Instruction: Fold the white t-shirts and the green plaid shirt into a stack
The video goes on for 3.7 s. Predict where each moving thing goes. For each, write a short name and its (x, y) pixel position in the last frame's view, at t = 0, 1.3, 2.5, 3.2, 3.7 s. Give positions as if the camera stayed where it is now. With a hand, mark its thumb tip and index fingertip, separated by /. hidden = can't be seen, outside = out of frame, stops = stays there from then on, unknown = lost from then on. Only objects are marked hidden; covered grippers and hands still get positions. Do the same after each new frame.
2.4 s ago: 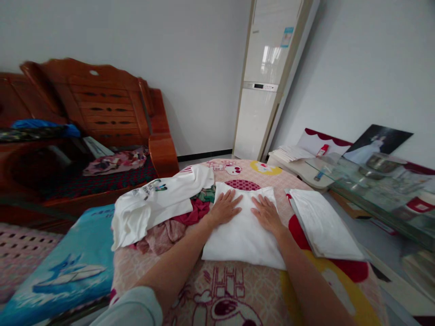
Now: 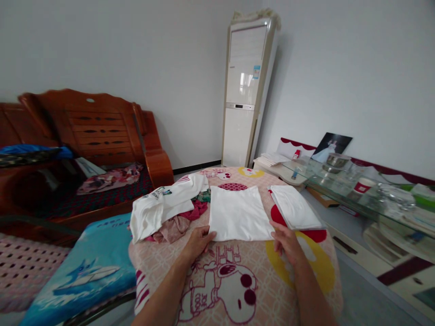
left hand: (218, 232)/(217, 237) (211, 222)/(208, 230) (227, 221)/(227, 210) stops
right hand: (272, 231)/(269, 223) (273, 223)/(270, 220) (247, 218)/(248, 208) stops

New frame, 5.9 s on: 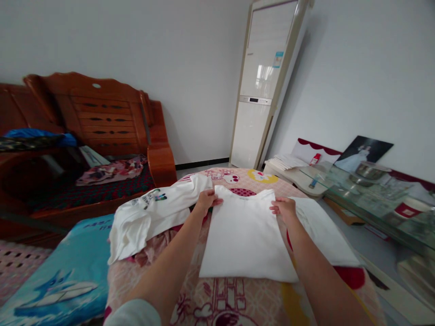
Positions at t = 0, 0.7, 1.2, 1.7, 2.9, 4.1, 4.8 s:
plain white t-shirt: (246, 235) (247, 249) stops
left hand: (221, 197)/(220, 194) (207, 230)/(208, 225) (216, 231)/(214, 216) (214, 238)/(215, 227) (245, 249)/(248, 229) stops

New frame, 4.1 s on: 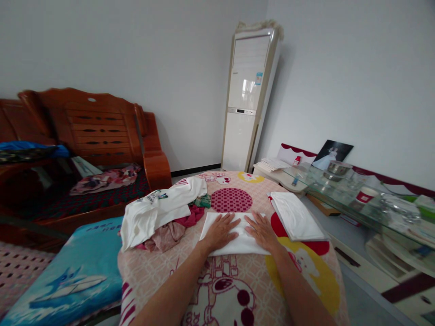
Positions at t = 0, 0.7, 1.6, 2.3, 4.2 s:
left hand: (237, 235)/(240, 221) (237, 235)/(240, 221) (218, 219)/(222, 210) (207, 217)/(211, 211) (211, 220)/(206, 223)
right hand: (248, 228)/(245, 217) (248, 229)/(245, 217) (249, 229)/(245, 218) (249, 229)/(245, 218) (265, 221)/(267, 222)

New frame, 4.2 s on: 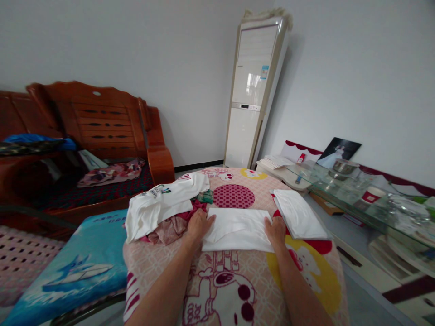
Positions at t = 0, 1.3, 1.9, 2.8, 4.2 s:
plain white t-shirt: (238, 229) (269, 215) (304, 214) (299, 214) (299, 214)
white t-shirt with printed graphic: (164, 201) (164, 201) (164, 201) (164, 201) (199, 228)
left hand: (213, 215)/(208, 218) (245, 192)/(246, 192) unknown
right hand: (267, 217)/(269, 219) (298, 221)/(300, 216) (317, 228)/(320, 229) (254, 222)/(253, 217) (256, 225)/(252, 214)

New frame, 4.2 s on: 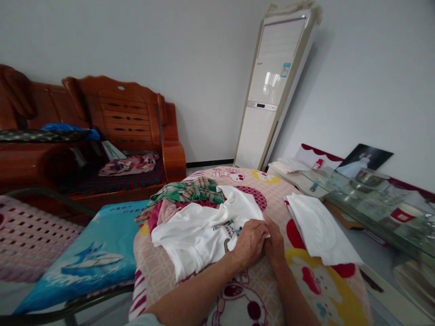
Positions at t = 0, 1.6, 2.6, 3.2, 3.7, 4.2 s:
white t-shirt with printed graphic: (211, 232) (239, 230) (235, 229) (246, 228) stops
left hand: (267, 235)/(270, 236) (198, 193)/(201, 198) (210, 210)/(220, 201) (221, 220)/(231, 206) (224, 223)/(239, 212) (236, 231)/(246, 222)

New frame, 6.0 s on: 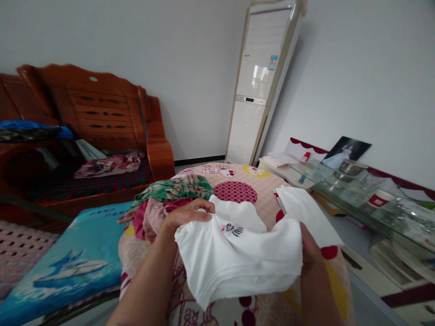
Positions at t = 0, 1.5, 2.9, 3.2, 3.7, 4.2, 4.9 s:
white t-shirt with printed graphic: (237, 249) (244, 222) (243, 248) (238, 248) (244, 247) (234, 242) (233, 243)
left hand: (212, 216)/(213, 216) (214, 208)/(209, 214) (204, 217)/(209, 215) (211, 201)/(209, 200) unknown

